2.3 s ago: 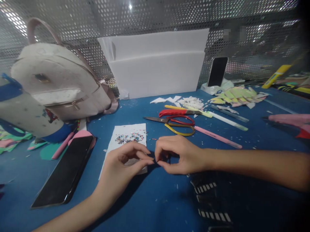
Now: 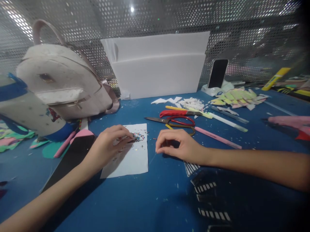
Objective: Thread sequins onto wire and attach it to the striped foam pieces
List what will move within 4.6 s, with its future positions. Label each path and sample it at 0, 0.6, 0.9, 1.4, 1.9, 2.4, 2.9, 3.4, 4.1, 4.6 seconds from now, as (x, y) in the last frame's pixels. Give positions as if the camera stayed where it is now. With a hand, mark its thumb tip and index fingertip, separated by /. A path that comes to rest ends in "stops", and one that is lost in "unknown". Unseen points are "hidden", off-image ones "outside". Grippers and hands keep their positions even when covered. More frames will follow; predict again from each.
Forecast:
thin wire: (153, 159) (152, 159) (152, 158) (153, 152) (153, 151) (153, 150) (153, 151) (155, 160) (159, 165) (156, 166)
small sequin: hidden hidden (133, 134) (148, 154) (149, 156) (149, 157) (149, 156) (154, 161) hidden hidden
left hand: (131, 138)/(135, 140) (133, 138)/(135, 142) (133, 133)/(133, 136) (147, 153)/(146, 149) (148, 153)/(146, 148) (149, 155)/(147, 149) (149, 155)/(146, 148) (152, 160)/(150, 157) (159, 169)/(158, 169) (157, 172)/(162, 177)
right hand: (157, 153)/(159, 154) (156, 152)/(158, 153) (156, 152)/(158, 154) (159, 147)/(161, 148) (159, 145)/(161, 146) (159, 146)/(161, 146) (159, 147)/(161, 147) (158, 157)/(159, 159) (163, 163)/(161, 164) (161, 163)/(157, 168)

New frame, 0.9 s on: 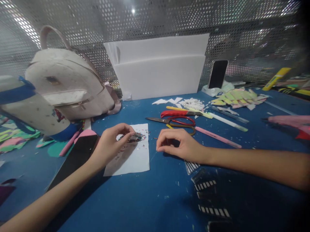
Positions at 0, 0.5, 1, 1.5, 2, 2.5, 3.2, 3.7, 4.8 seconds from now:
thin wire: (154, 157) (154, 150) (154, 149) (155, 149) (154, 149) (156, 159) (160, 163) (157, 164) (156, 154)
small sequin: (135, 133) (149, 152) (150, 154) (150, 155) (151, 154) (155, 159) hidden hidden hidden
left hand: (135, 132)/(135, 136) (148, 151)/(147, 148) (150, 152)/(148, 147) (151, 154)/(148, 147) (150, 153)/(148, 147) (154, 158)/(152, 155) (160, 167)/(159, 166) (158, 169)/(163, 174) (123, 128)/(123, 126)
right hand: (157, 151)/(159, 152) (160, 145)/(162, 146) (160, 144)/(162, 145) (160, 145)/(162, 145) (160, 145)/(162, 146) (159, 155)/(160, 158) (164, 161)/(162, 162) (162, 161)/(158, 166) (159, 153)/(160, 154)

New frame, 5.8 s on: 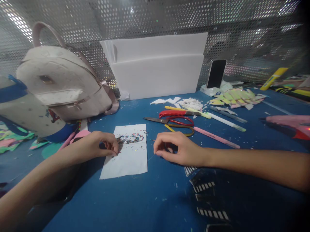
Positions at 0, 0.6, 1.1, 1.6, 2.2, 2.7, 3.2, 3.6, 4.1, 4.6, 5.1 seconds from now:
thin wire: (154, 155) (154, 154) (153, 155) (153, 155) (153, 156) (152, 156) (152, 155) (152, 155) (152, 156) (153, 162) (154, 164)
small sequin: (117, 154) (149, 159) (148, 161) (148, 161) (149, 162) (149, 160) (147, 158) (147, 158) (148, 158) (151, 162) (154, 164)
left hand: (117, 154)/(116, 156) (148, 159)/(148, 159) (149, 159)/(147, 156) (148, 159)/(147, 155) (149, 160)/(147, 158) (147, 159)/(148, 162) (146, 159)/(147, 153) (146, 158)/(147, 159) (145, 157)/(148, 159) (149, 160)/(151, 164) (154, 162)/(150, 170)
right hand: (158, 154)/(157, 155) (161, 150)/(161, 150) (161, 153)/(160, 154) (160, 153)/(160, 153) (160, 153)/(159, 154) (160, 154)/(159, 156) (160, 153)/(159, 155) (160, 153)/(159, 155) (159, 155)/(159, 157) (155, 164)/(155, 159) (157, 166)/(156, 166)

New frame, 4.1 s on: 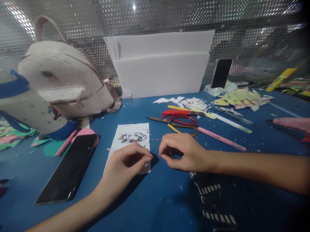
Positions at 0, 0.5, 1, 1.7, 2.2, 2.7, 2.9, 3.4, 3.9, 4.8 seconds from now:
thin wire: (156, 157) (157, 162) (159, 164) (161, 165) (160, 157) (160, 158) (160, 159) (160, 158) (159, 151) (158, 156)
small sequin: (152, 158) (155, 162) (158, 164) hidden hidden hidden hidden hidden hidden hidden
small sequin: hidden hidden hidden hidden hidden hidden hidden (141, 133) (150, 154) (152, 160)
left hand: (149, 157)/(153, 159) (154, 160)/(155, 165) (158, 162)/(155, 170) (160, 175)/(161, 183) (137, 127)/(137, 129) (139, 131)/(140, 132) (141, 132)/(142, 133) (143, 133)/(139, 134) (149, 152)/(146, 145) (151, 157)/(146, 146)
right hand: (163, 156)/(163, 157) (160, 165)/(160, 160) (162, 166)/(161, 167) (164, 164)/(163, 164) (165, 156)/(165, 157) (165, 157)/(164, 158) (166, 157)/(165, 159) (165, 157)/(165, 158) (169, 150)/(171, 150) (167, 155)/(170, 156)

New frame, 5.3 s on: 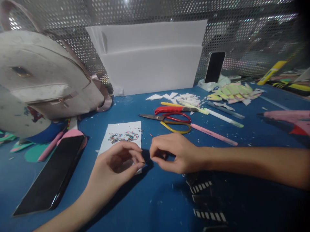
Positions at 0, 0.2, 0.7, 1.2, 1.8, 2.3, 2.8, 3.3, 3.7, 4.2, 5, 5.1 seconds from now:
small sequin: hidden hidden hidden hidden hidden hidden (134, 132) (143, 161) stops
left hand: (143, 162)/(140, 154) (146, 164)/(142, 158) (146, 162)/(143, 157) (143, 163)/(142, 162) (125, 132)/(127, 132) (132, 130)/(131, 131) (136, 131)/(133, 134) (142, 158)/(138, 155) (142, 162)/(137, 155) (142, 160)/(137, 152) stops
right hand: (157, 161)/(156, 164) (154, 162)/(153, 165) (152, 164)/(152, 165) (153, 160)/(149, 162) (153, 156)/(153, 159) (153, 155)/(153, 158) (155, 153)/(154, 155) (156, 153)/(155, 153) (156, 154)/(155, 155) stops

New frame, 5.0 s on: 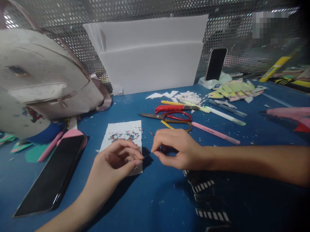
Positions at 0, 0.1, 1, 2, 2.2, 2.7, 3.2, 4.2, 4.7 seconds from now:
thin wire: (147, 155) (147, 155) (148, 160) (150, 169) (151, 170) (153, 168) (151, 166) (149, 162) (148, 164)
small sequin: (143, 159) (143, 159) (147, 161) (150, 170) (151, 171) hidden hidden hidden hidden
left hand: (140, 159)/(136, 151) (141, 159)/(137, 151) (144, 160)/(143, 155) (151, 168)/(146, 162) (152, 168)/(145, 163) (152, 173)/(153, 180) (150, 173)/(152, 179) (118, 137)/(127, 133) (120, 135)/(127, 134)
right hand: (157, 152)/(157, 155) (157, 152)/(158, 156) (155, 157)/(154, 161) (153, 169)/(152, 169) (153, 169)/(152, 170) (157, 167)/(154, 168) (156, 166)/(152, 170) (154, 162)/(154, 164) (154, 163)/(153, 164)

